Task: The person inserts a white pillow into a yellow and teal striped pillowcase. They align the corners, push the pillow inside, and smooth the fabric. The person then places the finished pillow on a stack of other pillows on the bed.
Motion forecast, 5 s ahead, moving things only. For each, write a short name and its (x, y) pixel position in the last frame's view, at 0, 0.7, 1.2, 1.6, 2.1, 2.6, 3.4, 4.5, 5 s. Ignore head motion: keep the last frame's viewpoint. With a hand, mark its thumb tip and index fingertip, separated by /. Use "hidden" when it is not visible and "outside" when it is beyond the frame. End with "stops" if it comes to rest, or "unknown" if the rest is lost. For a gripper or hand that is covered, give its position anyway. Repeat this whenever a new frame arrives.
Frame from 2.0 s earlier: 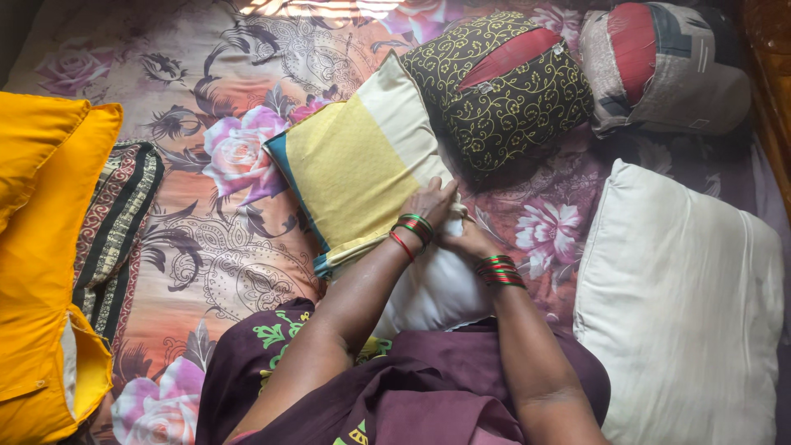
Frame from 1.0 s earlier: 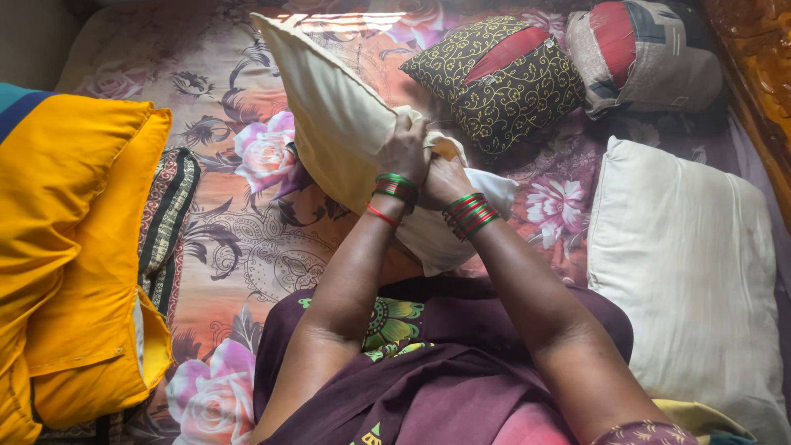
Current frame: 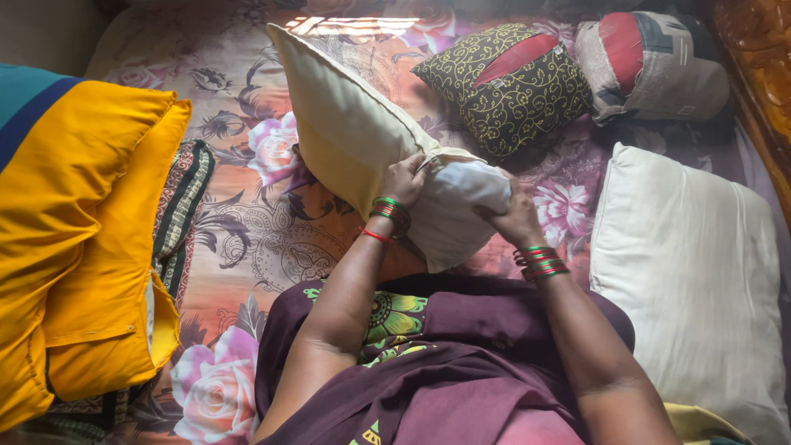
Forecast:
yellow, teal and white striped pillowcase: (346, 130) (398, 144) (400, 132) (401, 131) (390, 123) (366, 115) (371, 127) (381, 125) (379, 131)
small white pillow: (455, 208) (477, 231) (457, 201) (464, 186) (436, 169) (396, 165) (402, 186) (414, 175) (425, 187)
left hand: (430, 165)/(430, 158) (470, 222)/(481, 213) (392, 213)/(381, 199) (394, 209)/(377, 191) (382, 188)/(382, 180) (348, 179)/(333, 172) (391, 224)/(390, 225) (414, 193)/(405, 203) (421, 214)/(424, 206)
right hand: (473, 210)/(500, 168) (490, 192)/(508, 169) (452, 232)/(447, 195) (445, 224)/(427, 198) (452, 167)/(447, 149) (406, 147)/(409, 135) (400, 176)/(404, 166) (423, 219)/(420, 201) (435, 236)/(433, 222)

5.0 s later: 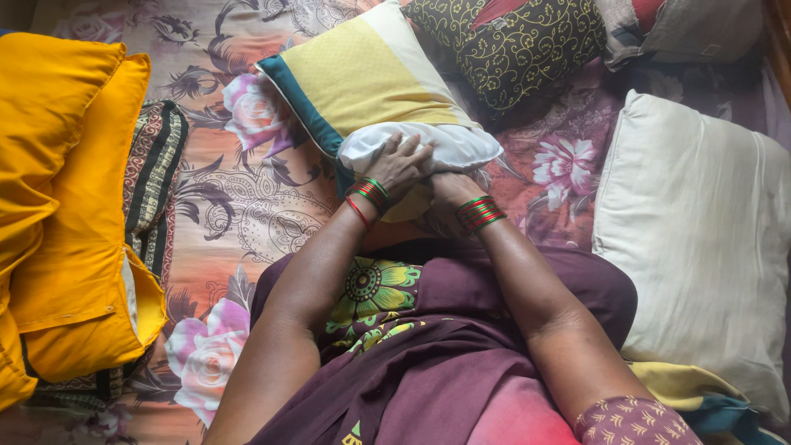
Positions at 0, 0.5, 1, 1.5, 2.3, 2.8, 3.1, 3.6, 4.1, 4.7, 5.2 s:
yellow, teal and white striped pillowcase: (365, 80) (366, 88) (372, 89) (367, 93) (371, 89) (368, 88) (367, 90) (360, 91) (374, 85) (369, 93) (366, 100)
small white pillow: (420, 146) (412, 172) (389, 186) (386, 199) (378, 197) (382, 198) (382, 197) (377, 197) (419, 182) (428, 178) (458, 157)
left hand: (416, 178)/(420, 168) (403, 200)/(403, 203) (467, 176)/(473, 153) (458, 184)/(470, 172) (466, 184)/(468, 149) (465, 183)/(464, 174) (465, 192)/(473, 178) (455, 178)/(460, 165) (389, 155)/(385, 145) (373, 164)/(365, 161) (362, 183)/(355, 165)
right hand: (433, 200)/(431, 184) (489, 178)/(485, 177) (478, 175)/(473, 171) (487, 177)/(471, 175) (480, 161)/(474, 159) (477, 169)/(484, 162) (478, 164)/(481, 150) (478, 161)/(478, 149) (495, 138)/(494, 120) (393, 215)/(375, 184) (393, 155)/(398, 139)

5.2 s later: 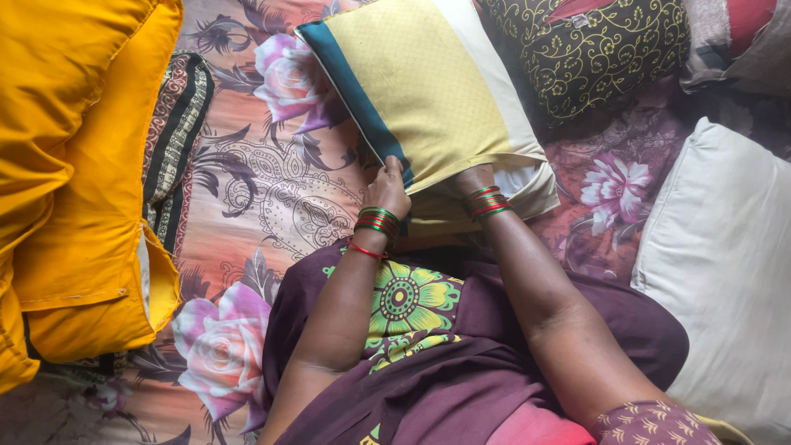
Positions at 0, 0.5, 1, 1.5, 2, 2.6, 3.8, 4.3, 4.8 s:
yellow, teal and white striped pillowcase: (423, 101) (425, 110) (426, 121) (432, 129) (422, 115) (422, 117) (413, 85) (402, 84) (413, 87)
small white pillow: (509, 178) (501, 194) hidden hidden hidden hidden hidden hidden hidden
left hand: (402, 192)/(397, 171) (425, 196)/(425, 188) (424, 250)/(422, 231) (442, 226)/(426, 215) (391, 172)/(395, 161) (386, 126)/(348, 115) (354, 175)/(338, 166) (335, 154)/(339, 143) (374, 169)/(361, 155)
right hand: (439, 163)/(447, 146) (427, 226)/(429, 210) (446, 208)/(458, 204) (486, 227)/(485, 214) (502, 180)/(529, 159) (490, 137)/(525, 121) (402, 178)/(404, 166) (429, 148)/(439, 144) (472, 174)/(481, 167)

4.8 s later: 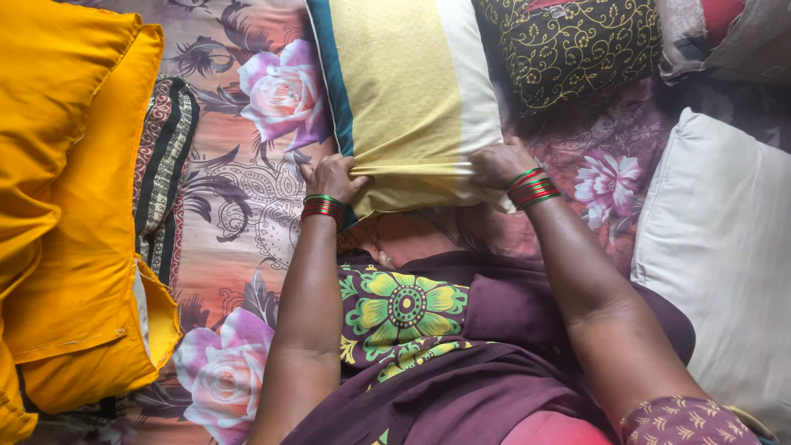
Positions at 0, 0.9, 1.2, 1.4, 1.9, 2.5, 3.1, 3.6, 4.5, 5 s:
yellow, teal and white striped pillowcase: (405, 96) (414, 102) (408, 102) (400, 101) (432, 90) (425, 91) (417, 93) stops
left hand: (372, 181)/(357, 168) (503, 177)/(493, 163) (501, 141)/(496, 141) (488, 139)/(485, 124) (450, 150)/(452, 138) (478, 162)/(473, 161) (495, 146)/(493, 139) (504, 175)/(500, 175) (487, 180)/(475, 172) (400, 176)/(379, 168)
right hand: (470, 179)/(478, 171) (500, 202)/(503, 212) (511, 195)/(517, 203) (516, 186)/(525, 188) (484, 178)/(477, 161) (514, 174)/(508, 160) (520, 169)/(515, 165) (466, 199)/(476, 178) (502, 176)/(507, 166) (510, 141)/(518, 137)

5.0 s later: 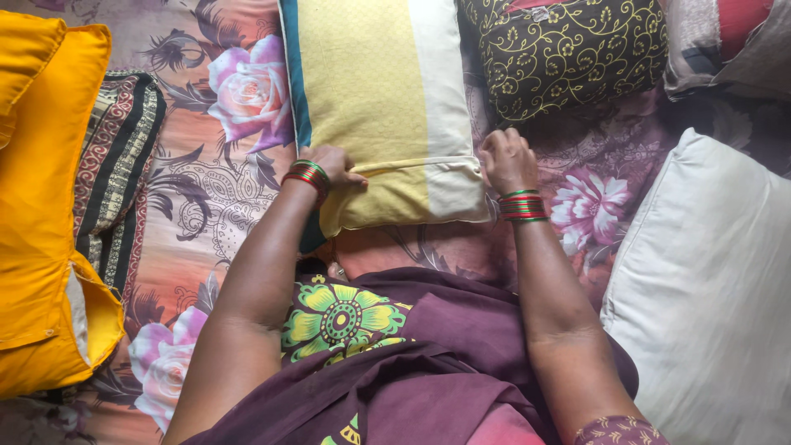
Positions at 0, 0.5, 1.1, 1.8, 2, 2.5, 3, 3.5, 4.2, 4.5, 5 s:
yellow, teal and white striped pillowcase: (383, 105) (380, 94) (366, 96) (371, 101) (368, 96) (365, 92) (383, 96) (376, 99) (384, 101) (369, 105) (382, 94)
left hand: (365, 186)/(345, 176) (316, 175)/(314, 165) (324, 188)/(322, 173) (321, 172)/(327, 169) (330, 176)/(333, 171) (321, 163)/(320, 154) (345, 181)/(346, 174) (334, 196)/(339, 190) (457, 169)/(459, 164) (451, 199)/(455, 192) (375, 190)/(388, 176)
right hand: (480, 156)/(489, 152) (372, 180)/(361, 157) (331, 190)/(329, 181) (342, 213)/(325, 189) (353, 219)/(329, 196) (351, 219)/(327, 195) (376, 187)/(388, 172) (403, 221)/(402, 190) (427, 229)/(445, 191) (440, 202)/(448, 191) (480, 192)/(482, 172)

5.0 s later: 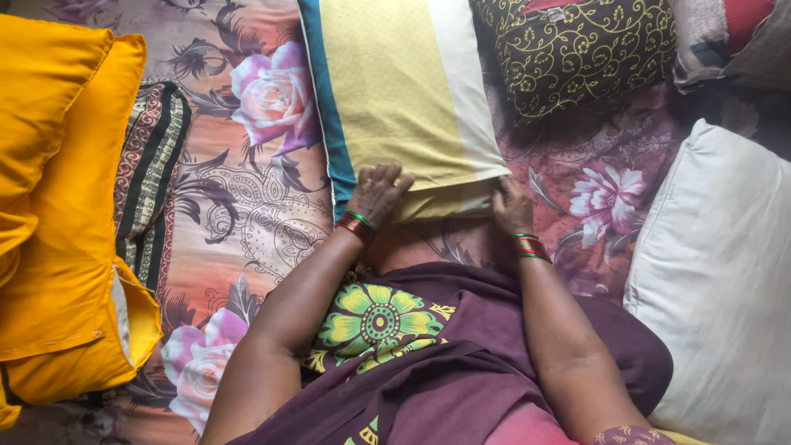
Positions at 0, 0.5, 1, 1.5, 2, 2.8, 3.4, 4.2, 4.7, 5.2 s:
yellow, teal and white striped pillowcase: (402, 99) (401, 106) (402, 101) (403, 100) (406, 126) (427, 160) (433, 165) (427, 166) (418, 161) (422, 173)
left hand: (399, 193)/(412, 178) (354, 194)/(358, 189) (383, 141)/(366, 116) (416, 127)/(411, 96) (374, 150)/(333, 141) (446, 112)/(438, 72) (442, 62)/(432, 30) (392, 105)/(384, 79) (376, 119)/(348, 96) (393, 180)/(365, 153)
right hand: (499, 191)/(500, 171) (499, 179)/(507, 169) (505, 114)/(538, 75) (415, 124)/(425, 87) (461, 143)/(490, 121) (451, 102)/(464, 62) (459, 43)/(482, 12) (402, 100)/(410, 67) (461, 115)/(489, 84) (452, 175)/(471, 143)

